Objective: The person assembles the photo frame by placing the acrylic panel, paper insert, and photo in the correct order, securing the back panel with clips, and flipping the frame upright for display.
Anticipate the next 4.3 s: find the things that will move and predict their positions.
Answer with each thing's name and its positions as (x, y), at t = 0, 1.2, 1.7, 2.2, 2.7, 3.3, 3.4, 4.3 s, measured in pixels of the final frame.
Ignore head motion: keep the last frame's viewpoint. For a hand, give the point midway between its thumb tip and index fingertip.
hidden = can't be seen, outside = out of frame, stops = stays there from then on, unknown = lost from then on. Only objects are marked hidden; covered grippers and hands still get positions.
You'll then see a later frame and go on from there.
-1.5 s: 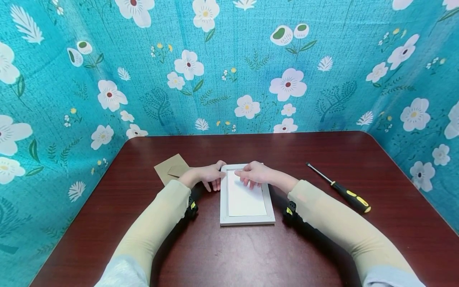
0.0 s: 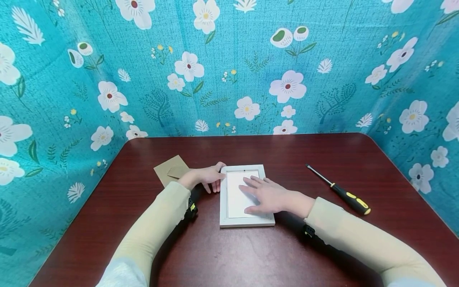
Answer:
right hand: (246, 199) (245, 197) (247, 185) (265, 161) (263, 168) stops

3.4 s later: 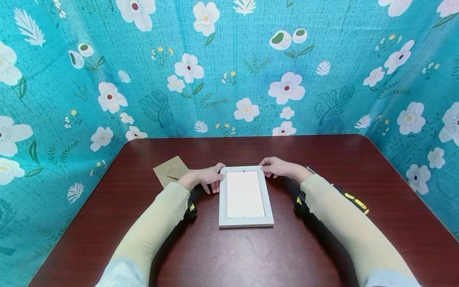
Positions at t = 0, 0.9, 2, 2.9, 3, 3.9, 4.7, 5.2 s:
brown back panel with stand: (176, 175) (176, 175) (176, 175) (179, 176) (179, 176) (177, 171) (202, 175) (218, 179)
left hand: (231, 174) (228, 171) (179, 170) (183, 173) (183, 173) (180, 168) (206, 172) (224, 176)

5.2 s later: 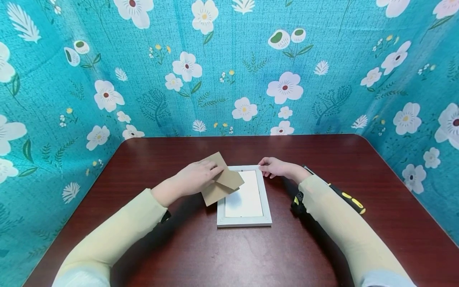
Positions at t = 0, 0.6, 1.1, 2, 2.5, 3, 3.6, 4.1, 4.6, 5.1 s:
brown back panel with stand: (217, 179) (231, 184) (240, 191) stops
left hand: (222, 176) (239, 181) (248, 187) (252, 190) (251, 191) (251, 192) (246, 187) (228, 166) (231, 171) (230, 173)

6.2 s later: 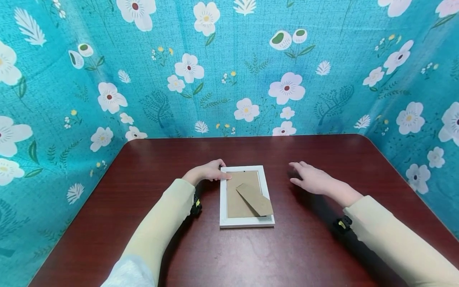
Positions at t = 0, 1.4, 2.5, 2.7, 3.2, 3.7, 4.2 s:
black and yellow screwdriver: hidden (337, 190) (331, 186) (329, 183) (322, 177) (313, 183) (304, 197)
right hand: (294, 172) (336, 190) (331, 185) (327, 180) (318, 173) (307, 180) (298, 194)

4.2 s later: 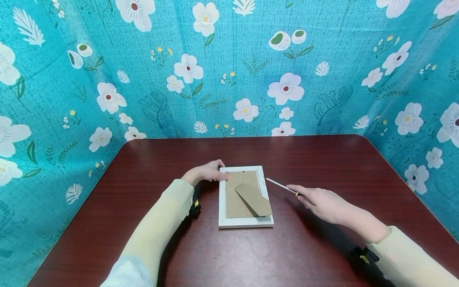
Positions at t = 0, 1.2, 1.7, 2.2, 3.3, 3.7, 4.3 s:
black and yellow screwdriver: (303, 198) (306, 206) (307, 208) (308, 209) (304, 211) (305, 211) (301, 207)
right hand: (297, 194) (295, 201) (296, 204) (295, 206) (291, 209) stops

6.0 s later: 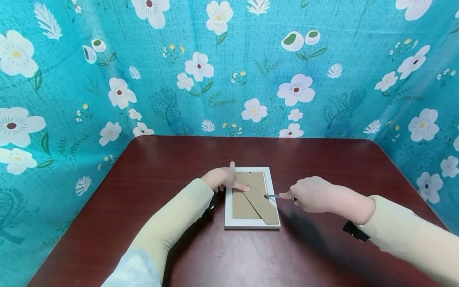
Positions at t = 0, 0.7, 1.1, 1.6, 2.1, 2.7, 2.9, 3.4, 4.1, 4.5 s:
black and yellow screwdriver: (299, 199) (305, 195) (299, 189) (292, 183) (285, 182) (283, 181) (283, 180) (282, 181) (279, 193) (279, 193)
right hand: (293, 202) (295, 195) (290, 188) (285, 180) (278, 181) (276, 183) (275, 182) (276, 183) (277, 188) (275, 188)

